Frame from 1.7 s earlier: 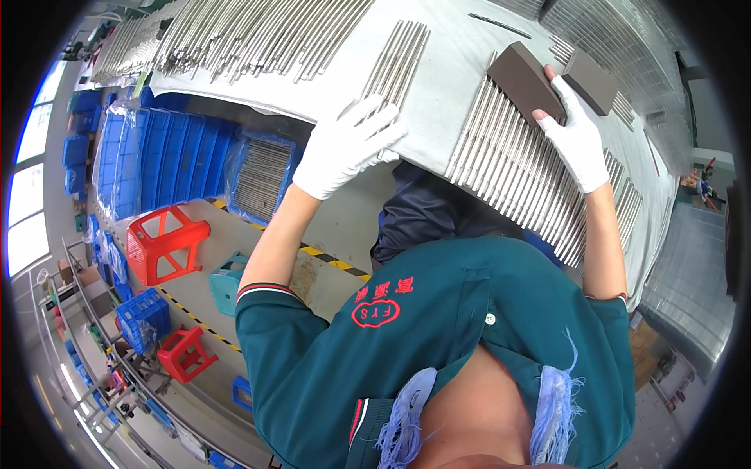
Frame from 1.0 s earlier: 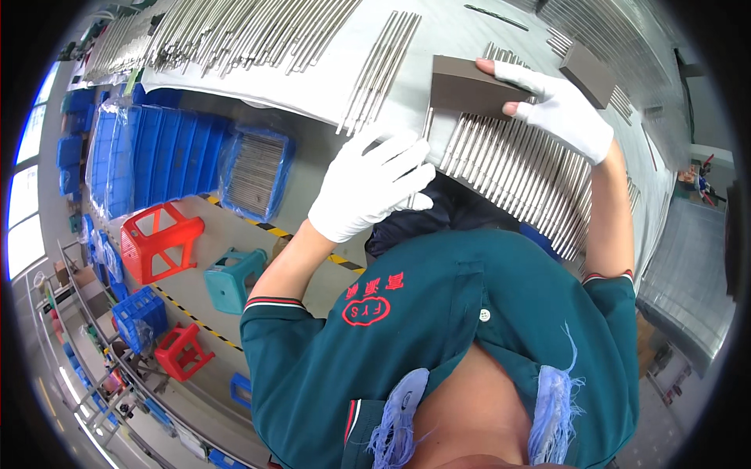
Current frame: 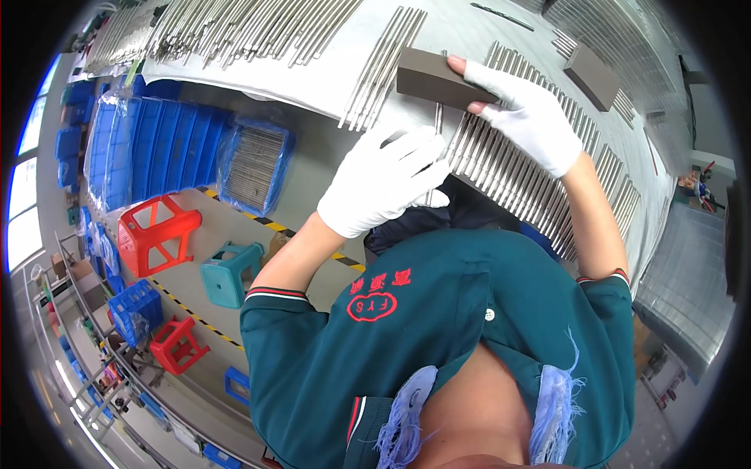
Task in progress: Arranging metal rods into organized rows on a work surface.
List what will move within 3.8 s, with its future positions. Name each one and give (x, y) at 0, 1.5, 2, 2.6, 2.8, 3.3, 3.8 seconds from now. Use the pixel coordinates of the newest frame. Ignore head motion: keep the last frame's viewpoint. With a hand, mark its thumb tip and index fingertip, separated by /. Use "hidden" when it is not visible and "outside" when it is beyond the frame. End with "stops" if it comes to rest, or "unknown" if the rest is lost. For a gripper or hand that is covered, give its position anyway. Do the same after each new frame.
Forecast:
brown sanding block: (441, 80) (657, 142) (668, 185) (659, 176) (643, 160) (658, 146) (670, 147)
long row of metal rods: (528, 164) (528, 164) (528, 164) (553, 154) (557, 157) (560, 163) (562, 157)
single metal rod: (438, 129) (421, 102) (451, 103) hidden hidden hidden hidden
small bunch of metal rods: (381, 68) (386, 66) (384, 60) (439, 93) (442, 93) hidden hidden
left hand: (445, 202)/(436, 166) (429, 189)/(424, 122) (403, 100)/(387, 64) (453, 116)/(431, 79) (464, 132)/(436, 86) (445, 194)/(438, 100) (452, 185)/(442, 94)
right hand: (475, 114)/(456, 67) (650, 164)/(674, 158) (658, 199)/(678, 205) (650, 188)/(671, 192) (634, 176)/(659, 172) (648, 162)/(674, 165) (664, 162)/(677, 166)

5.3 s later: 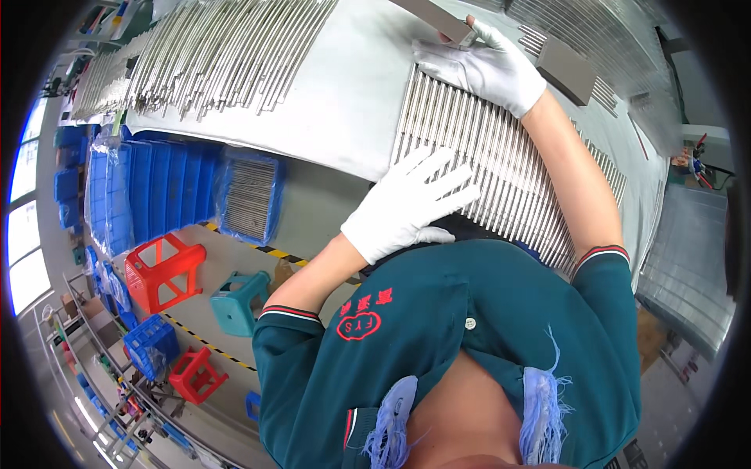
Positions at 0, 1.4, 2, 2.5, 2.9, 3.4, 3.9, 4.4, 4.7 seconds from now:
brown sanding block: (432, 15) (493, 19) (470, 28) (469, 28) (466, 24) (573, 72) (557, 64) (494, 38) (526, 56)
long row of metal rods: (499, 158) (495, 153) (500, 153) (498, 154) (492, 150) (443, 131) (443, 131) (486, 158) (488, 159)
left hand: (444, 240)/(473, 189) (413, 230)/(422, 171) (472, 250)/(508, 207) (465, 246)/(504, 208) (461, 244)/(495, 210) (496, 258)/(537, 222) (516, 269)/(560, 246) (480, 257)/(529, 221) (492, 262)/(536, 241)
right hand: (472, 19)/(426, 42) (526, 8)/(469, 4) (515, 32)/(461, 35) (523, 36)/(466, 31) (512, 32)/(462, 37) (619, 97)/(569, 69) (598, 91)/(550, 73) (541, 58)/(495, 52) (569, 74)/(523, 62)

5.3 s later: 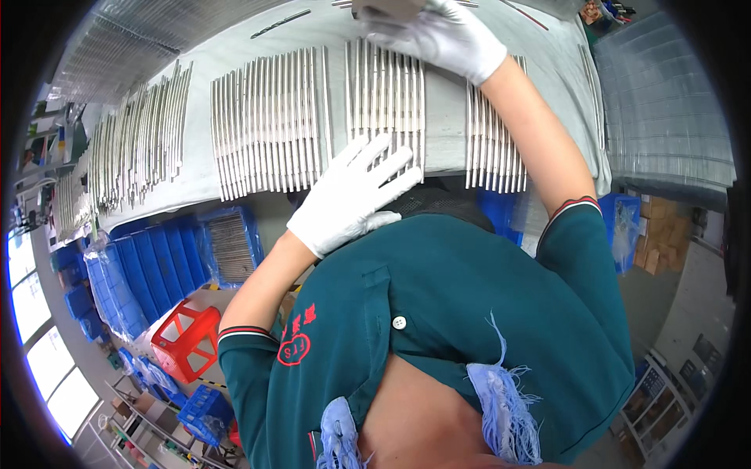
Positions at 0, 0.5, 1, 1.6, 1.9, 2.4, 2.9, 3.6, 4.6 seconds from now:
brown sanding block: (390, 7) (508, 18) (417, 6) (500, 22) (489, 24) (491, 24) (493, 21) (547, 42) (509, 93)
small bunch of metal rods: hidden (511, 125) (484, 128) (507, 129) (505, 134) (510, 136) (510, 134) (508, 122) (505, 127)
left hand: (394, 219)/(417, 171) (492, 231)/(535, 215) (465, 211)/(501, 200) (473, 220)/(517, 190) (470, 214)/(515, 163) (460, 215)/(502, 158) (438, 216)/(472, 154) (487, 192)/(511, 149) (476, 167)/(504, 142)
right hand: outside (521, 14)/(471, 8) (454, 4)/(409, 6) (518, 17)/(469, 17) (512, 24)/(463, 29) (520, 27)/(468, 28) (520, 24)/(476, 27) (571, 47)/(561, 22) (531, 114)/(511, 73)

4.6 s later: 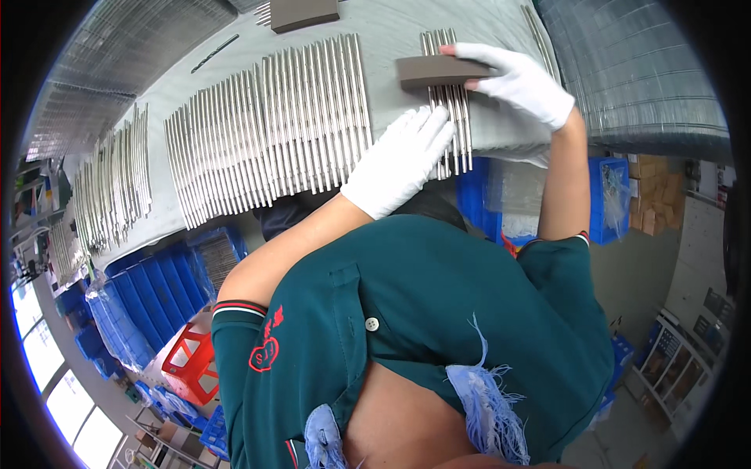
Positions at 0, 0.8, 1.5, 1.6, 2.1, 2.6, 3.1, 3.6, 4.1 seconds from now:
brown sanding block: (441, 72) outside outside outside outside outside outside outside outside
long row of metal rods: (270, 127) (270, 127) (270, 127) (270, 127) (270, 127) (269, 134) (276, 129) (291, 121) (330, 101)
small bunch of metal rods: (448, 108) (448, 101) (444, 99) (437, 97) (410, 99) (452, 95) (452, 95) (452, 95) hidden
left hand: (424, 155)/(449, 123) (438, 192)/(462, 131) (471, 202)/(491, 127) (461, 203)/(479, 126) (429, 199)/(436, 116) (376, 165)/(355, 88) (425, 178)/(416, 93) (341, 147)/(300, 86) (241, 135)/(196, 111)
right hand: (469, 88)/(441, 49) outside (531, 2)/(546, 0) (529, 3)/outside outside outside outside outside outside

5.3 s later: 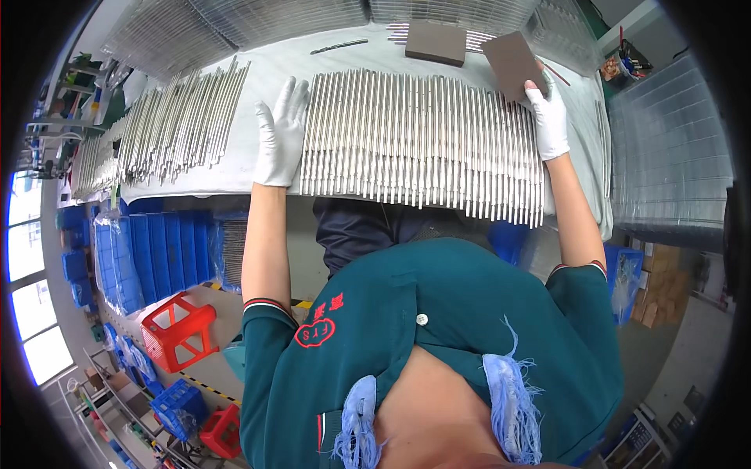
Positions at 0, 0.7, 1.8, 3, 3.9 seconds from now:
brown sanding block: (514, 66) (560, 69) (553, 70) (563, 68) (576, 77)
long row of metal rods: (422, 141) (421, 143) (423, 144) (429, 146) (440, 151)
left hand: (254, 102)/(294, 81) (299, 97)/(315, 82) (390, 85)/(389, 59) (443, 113)/(443, 71) (458, 113)/(460, 73)
right hand: (525, 79)/(533, 62) (564, 82)/(573, 76) (560, 82)/(565, 75) (569, 85)/(573, 78) (582, 94)/(581, 86)

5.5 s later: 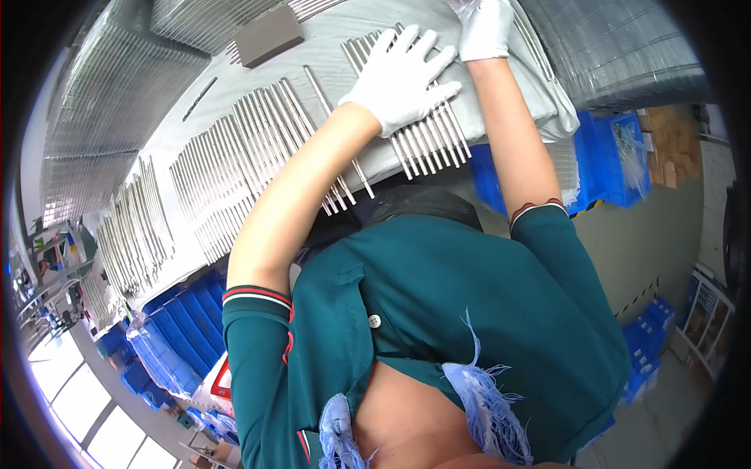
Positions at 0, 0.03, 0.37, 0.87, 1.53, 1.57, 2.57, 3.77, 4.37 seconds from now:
long row of metal rods: (317, 147) (316, 148) (301, 149) (338, 136) (346, 136) (341, 133) (327, 131) (330, 127) (333, 125)
left hand: (452, 86)/(446, 47) (445, 89)/(442, 49) (376, 118)/(379, 75) (434, 88)/(427, 48) (305, 131)/(298, 92) (315, 126)/(307, 85) (258, 145)/(235, 115) (165, 179)/(191, 139) (163, 184)/(189, 144)
right hand: outside outside outside outside outside outside outside outside (461, 3)/outside

